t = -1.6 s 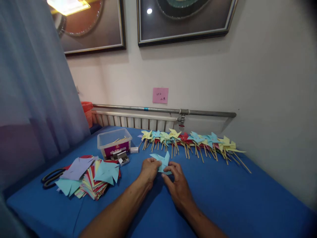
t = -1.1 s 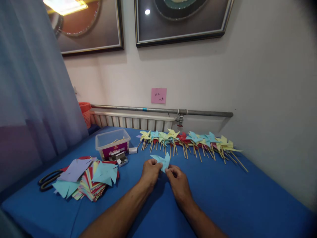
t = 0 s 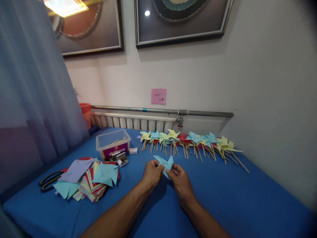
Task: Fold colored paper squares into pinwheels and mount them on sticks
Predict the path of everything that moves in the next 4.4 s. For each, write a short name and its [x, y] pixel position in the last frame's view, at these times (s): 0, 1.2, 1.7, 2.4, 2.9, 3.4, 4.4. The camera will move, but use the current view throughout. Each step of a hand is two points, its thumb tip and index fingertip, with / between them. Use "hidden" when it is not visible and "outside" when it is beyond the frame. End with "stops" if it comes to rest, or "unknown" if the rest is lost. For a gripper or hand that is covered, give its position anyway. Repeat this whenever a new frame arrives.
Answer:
light blue paper pinwheel: [165, 165] [168, 168] [169, 168] [169, 169] [169, 169] [168, 168] [175, 165]
left hand: [164, 165]/[162, 169] [166, 170]/[165, 172] [168, 171]/[166, 171] [166, 170]/[165, 171] [166, 170]/[165, 168] [165, 168]/[165, 167] [156, 174]/[159, 175]
right hand: [165, 168]/[167, 165] [167, 167]/[164, 167] [167, 168]/[165, 167] [168, 166]/[166, 168] [168, 166]/[166, 167] [168, 166]/[166, 167] [174, 163]/[173, 164]

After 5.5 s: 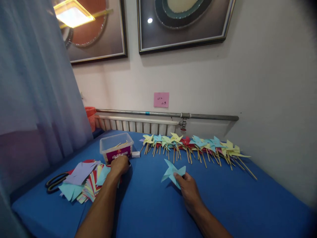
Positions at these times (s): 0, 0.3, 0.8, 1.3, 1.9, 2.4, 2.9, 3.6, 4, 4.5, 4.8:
small metal pin: hidden hidden hidden hidden [155, 182] [160, 177] [166, 171] [168, 175] stops
left hand: [126, 163]/[126, 163] [133, 161]/[133, 162] [143, 170]/[145, 171] [151, 181]/[153, 184] [150, 181]/[155, 183] [153, 181]/[155, 183] [165, 173]/[165, 173] [167, 175]/[169, 178] [166, 174]/[166, 177] stops

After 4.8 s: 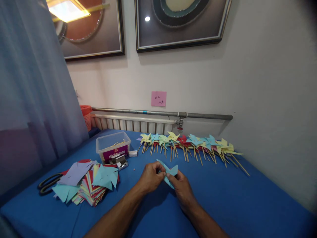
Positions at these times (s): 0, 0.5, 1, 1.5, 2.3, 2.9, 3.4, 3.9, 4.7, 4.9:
thin wooden stick: hidden hidden hidden hidden hidden hidden hidden [113, 145] [156, 158] [158, 163]
left hand: [163, 174]/[164, 173] [164, 173]/[164, 173] [164, 173]/[164, 174] [163, 173]/[163, 171] [167, 172]/[162, 173] [167, 172]/[164, 174] [119, 135]/[118, 139] [116, 133]/[114, 136] [154, 162]/[153, 163] [156, 166]/[156, 169]
right hand: [166, 172]/[165, 170] [166, 171]/[164, 169] [165, 171]/[165, 171] [165, 172]/[165, 172] [166, 171]/[165, 168] [166, 172]/[167, 171] [165, 174]/[168, 175] [166, 173]/[167, 173] [168, 171]/[170, 170] [169, 170]/[171, 169]

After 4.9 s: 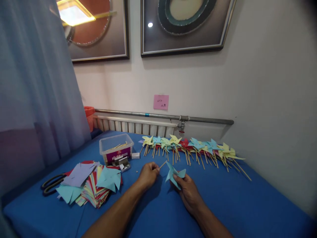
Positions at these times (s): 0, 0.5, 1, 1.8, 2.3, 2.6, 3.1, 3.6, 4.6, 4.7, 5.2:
thin wooden stick: [161, 166] [161, 168] [164, 175] [164, 175] [163, 178] [164, 178] [165, 179] stops
left hand: [159, 169]/[159, 172] [158, 171]/[159, 172] [162, 176]/[164, 178] [162, 177]/[163, 179] [161, 177]/[163, 179] [161, 178]/[163, 180] [161, 179]/[165, 180] [162, 179]/[165, 180] [165, 180]/[168, 182] [165, 180]/[168, 182] [164, 181]/[165, 184]
right hand: [172, 173]/[174, 173] [175, 172]/[177, 172] [173, 170]/[175, 169] [172, 170]/[174, 171] [173, 171]/[174, 172] [172, 171]/[175, 172] [173, 171]/[175, 171] [173, 171]/[175, 170] [175, 170]/[177, 170] stops

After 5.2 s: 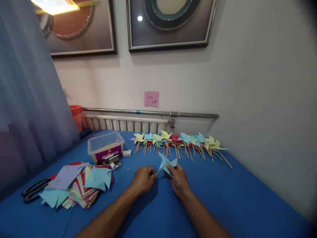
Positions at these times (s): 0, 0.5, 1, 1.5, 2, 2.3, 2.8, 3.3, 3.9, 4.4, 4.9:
light blue paper pinwheel: [166, 164] [166, 165] [165, 161] [160, 155] [160, 155] [159, 154] [155, 148] [156, 148] [152, 149] [150, 152] [152, 150]
thin wooden stick: [157, 173] [157, 174] [156, 172] [153, 165] [154, 166] [153, 166] [152, 164] [154, 162] [152, 165] [150, 168] [152, 167]
small metal pin: hidden hidden hidden [160, 155] [160, 155] [159, 154] [155, 148] [156, 148] [152, 149] [150, 151] [152, 149]
left hand: [154, 176]/[156, 178] [154, 176]/[155, 179] [152, 175]/[154, 177] [150, 170]/[152, 172] [151, 170]/[152, 172] [152, 169]/[152, 171] [156, 165]/[152, 166] [157, 166]/[154, 167] [152, 160]/[147, 165] [140, 152]/[138, 154] [153, 160]/[149, 165]
right hand: [165, 163]/[168, 162] [165, 164]/[167, 162] [166, 162]/[167, 162] [164, 161]/[164, 165] [170, 159]/[170, 155] [168, 160]/[167, 158] [153, 171]/[154, 176] [152, 172]/[155, 178] [151, 175]/[154, 180] [149, 177]/[152, 182] [151, 175]/[155, 181]

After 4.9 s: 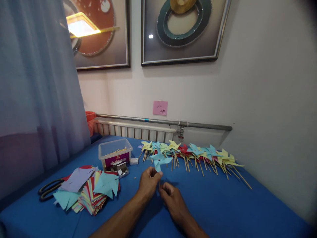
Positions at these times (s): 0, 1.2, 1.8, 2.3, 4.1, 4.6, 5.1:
light blue paper pinwheel: [160, 160] [163, 160] [164, 159] [172, 157] [160, 146] [156, 145] [156, 145]
thin wooden stick: [160, 178] [161, 177] [163, 177] [167, 173] [154, 159] [153, 156] [153, 156]
small metal pin: [160, 159] [162, 159] [164, 159] [172, 156] hidden hidden hidden
left hand: [161, 171]/[157, 176] [153, 167]/[154, 163] [160, 174]/[160, 167] [161, 176]/[162, 179] [152, 166]/[152, 168] [152, 158]/[151, 159] [158, 192]/[157, 194]
right hand: [159, 187]/[163, 194] [160, 185]/[163, 192] [160, 183]/[161, 192] [165, 180]/[166, 187] [162, 180]/[161, 184] [162, 182]/[161, 186] [166, 177]/[166, 184]

